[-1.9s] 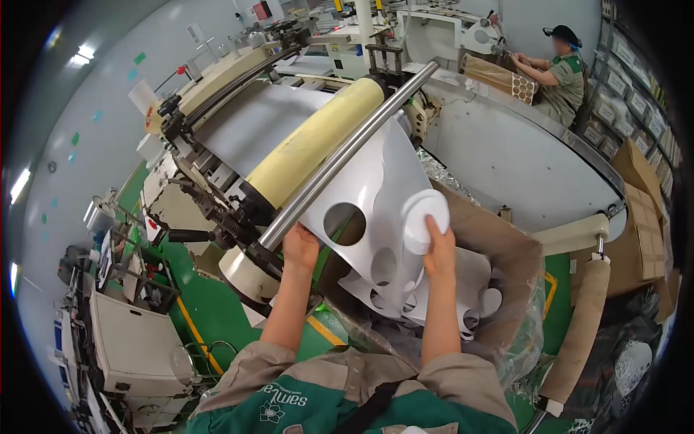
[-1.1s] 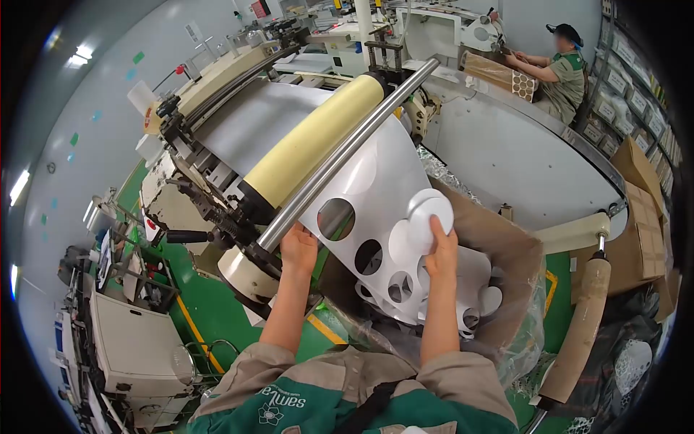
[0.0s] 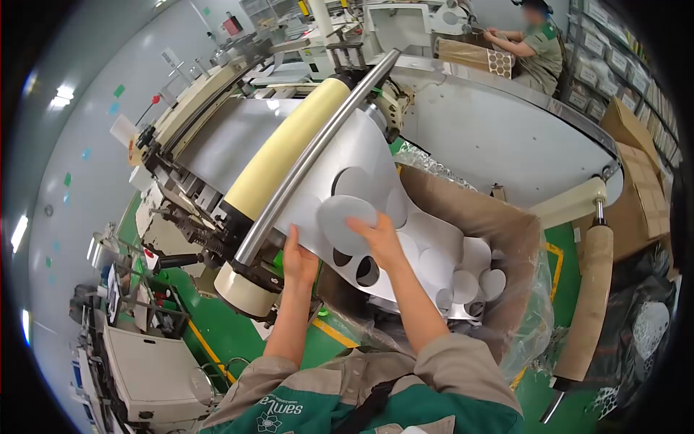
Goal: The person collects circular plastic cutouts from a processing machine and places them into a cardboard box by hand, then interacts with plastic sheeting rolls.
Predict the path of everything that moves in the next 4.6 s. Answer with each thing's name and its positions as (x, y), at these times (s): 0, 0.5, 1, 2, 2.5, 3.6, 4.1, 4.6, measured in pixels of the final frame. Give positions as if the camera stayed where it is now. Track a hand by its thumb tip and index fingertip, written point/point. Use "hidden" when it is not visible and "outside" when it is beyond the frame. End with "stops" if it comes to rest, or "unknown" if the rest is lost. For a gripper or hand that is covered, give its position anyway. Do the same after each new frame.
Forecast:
stack of round white plastic cutouts: (347, 224) (399, 216) (362, 213) (328, 228) (406, 212) (350, 218) (420, 210) (329, 230)
white die-cut plastic sheet with round holes: (352, 179) (351, 197) (329, 194) (345, 181) (345, 195) (339, 181) (351, 199) (353, 178)
left hand: (293, 226)/(303, 215) (286, 229)/(297, 218) (302, 234)/(307, 224) (304, 235)/(312, 224) (276, 225)/(284, 214) (301, 229)/(310, 222) (286, 228)/(300, 219) (301, 236)/(312, 230)
right hand: (351, 222)/(351, 207) (407, 212)/(408, 206) (367, 214)/(362, 205) (332, 230)/(336, 215) (411, 211)/(408, 203) (351, 222)/(351, 209) (425, 210)/(427, 199) (332, 229)/(333, 217)

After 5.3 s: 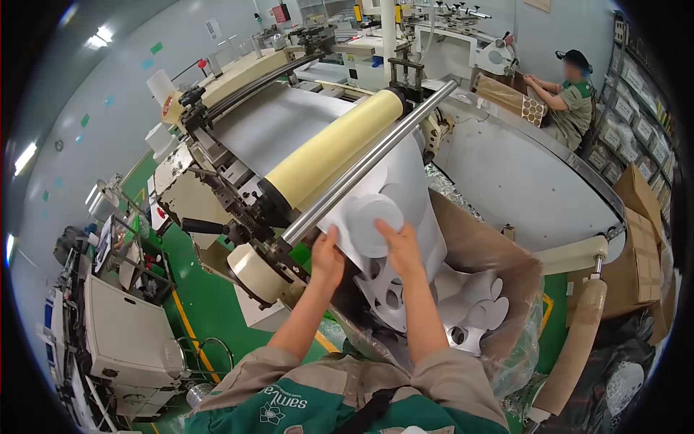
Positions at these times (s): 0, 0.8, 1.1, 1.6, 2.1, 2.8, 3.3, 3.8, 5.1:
stack of round white plastic cutouts: (374, 224) (435, 230) (368, 239) (408, 230) (380, 228) (370, 235) (445, 229) (400, 228) (405, 225)
white die-cut plastic sheet with round holes: (393, 182) (373, 215) (396, 195) (373, 200) (382, 183) (396, 196) (388, 208) (390, 184) (378, 197)
left hand: (331, 226)/(340, 221) (328, 214)/(339, 207) (341, 233)/(356, 229) (312, 215)/(323, 210) (338, 233)/(347, 228) (342, 232)/(354, 227) (320, 216)/(332, 210) (334, 231)/(345, 226) (320, 215)/(330, 206)
right hand: (380, 223)/(377, 213) (441, 231)/(440, 220) (373, 239)/(372, 229) (412, 236)/(412, 224) (387, 229)/(387, 218) (373, 231)/(374, 221) (449, 232)/(446, 224) (407, 226)/(402, 223) (410, 225)/(407, 218)

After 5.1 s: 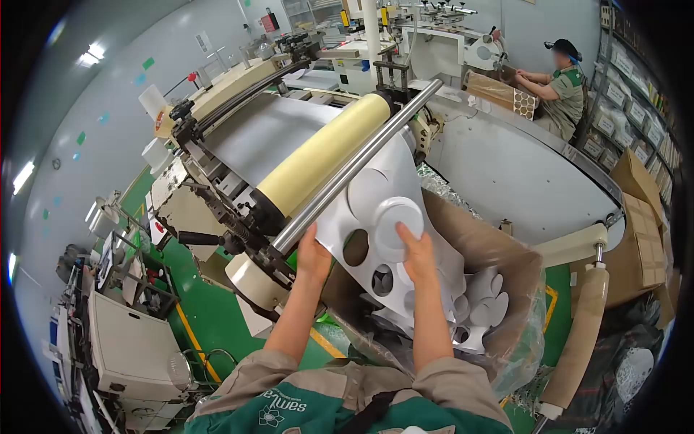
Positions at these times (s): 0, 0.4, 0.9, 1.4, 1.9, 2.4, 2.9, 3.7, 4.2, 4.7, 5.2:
stack of round white plastic cutouts: (397, 227) (380, 238) (396, 233) (418, 236) (366, 231) (428, 230) (362, 236) (360, 231) (436, 233) (363, 234) (410, 231)
white die-cut plastic sheet with round holes: (369, 201) (382, 192) (362, 207) (373, 203) (370, 185) (369, 201) (387, 193) (389, 191) (380, 211) (386, 191) (371, 205)
left hand: (312, 221)/(322, 212) (343, 247)/(352, 242) (310, 221)/(322, 214) (319, 231)/(331, 225) (326, 235)/(336, 228) (305, 219)/(313, 209) (338, 244)/(349, 239) (334, 241)/(344, 235) (298, 221)/(307, 213) (336, 247)/(348, 242) (307, 218)/(320, 210)
right hand: (401, 227)/(399, 219) (388, 236)/(388, 230) (403, 232)/(402, 222) (424, 234)/(422, 229) (370, 231)/(370, 221) (438, 228)/(437, 220) (366, 232)/(371, 221) (363, 230)/(366, 217) (443, 232)/(442, 225) (368, 234)/(370, 222) (418, 229)/(413, 220)

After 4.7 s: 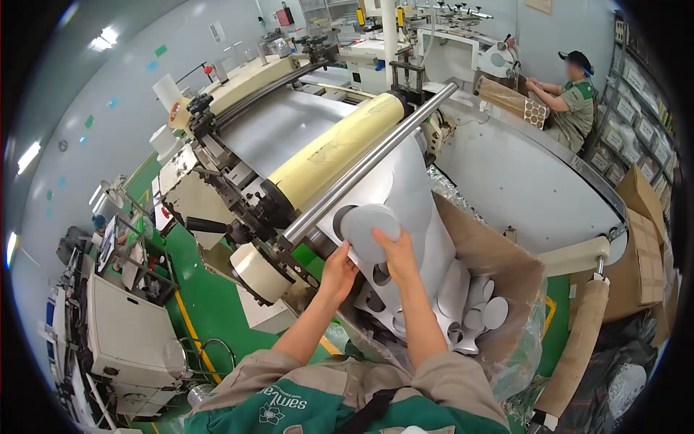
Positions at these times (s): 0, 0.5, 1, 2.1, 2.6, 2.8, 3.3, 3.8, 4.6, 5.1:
stack of round white plastic cutouts: (371, 231) (417, 231) (421, 236) (433, 247) (388, 236) (380, 238) (431, 261) (370, 243) (415, 237) (362, 232)
white die-cut plastic sheet with round holes: (396, 190) (380, 202) (384, 202) (391, 204) (386, 188) (382, 190) (371, 207) (391, 193) (385, 195) (391, 186)
left hand: (343, 243)/(355, 238) (316, 212)/(330, 205) (330, 230)/(341, 223) (328, 233)/(337, 226) (354, 248)/(361, 247) (354, 247)/(360, 247) (351, 239)/(355, 234) (340, 230)/(350, 226) (322, 228)/(329, 222) (337, 236)/(346, 232)
right hand: (377, 231)/(379, 220) (426, 229)/(421, 220) (428, 236)/(432, 228) (440, 246)/(440, 240) (393, 232)/(391, 224) (386, 236)/(387, 228) (437, 261)/(438, 257) (379, 241)/(376, 234) (421, 238)/(424, 231) (364, 228)/(369, 219)

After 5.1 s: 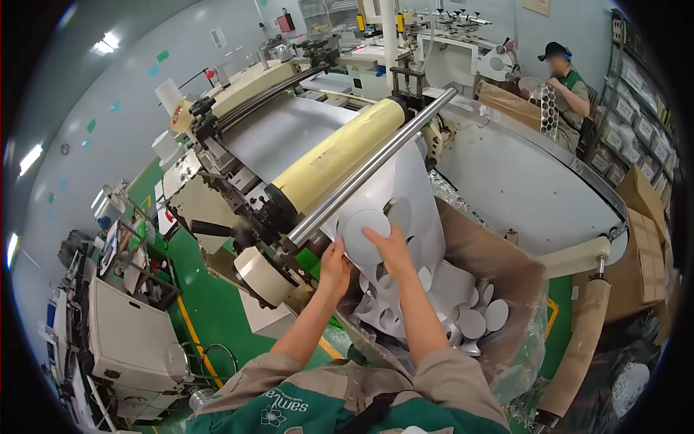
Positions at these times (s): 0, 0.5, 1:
stack of round white plastic cutouts: (364, 235) (424, 225) (396, 233)
white die-cut plastic sheet with round holes: (393, 190) (381, 203) (385, 195)
left hand: (340, 239)/(348, 235) (307, 219)/(313, 210) (341, 239)/(350, 234)
right hand: (367, 232)/(372, 223) (430, 226)/(429, 216) (401, 233)/(406, 224)

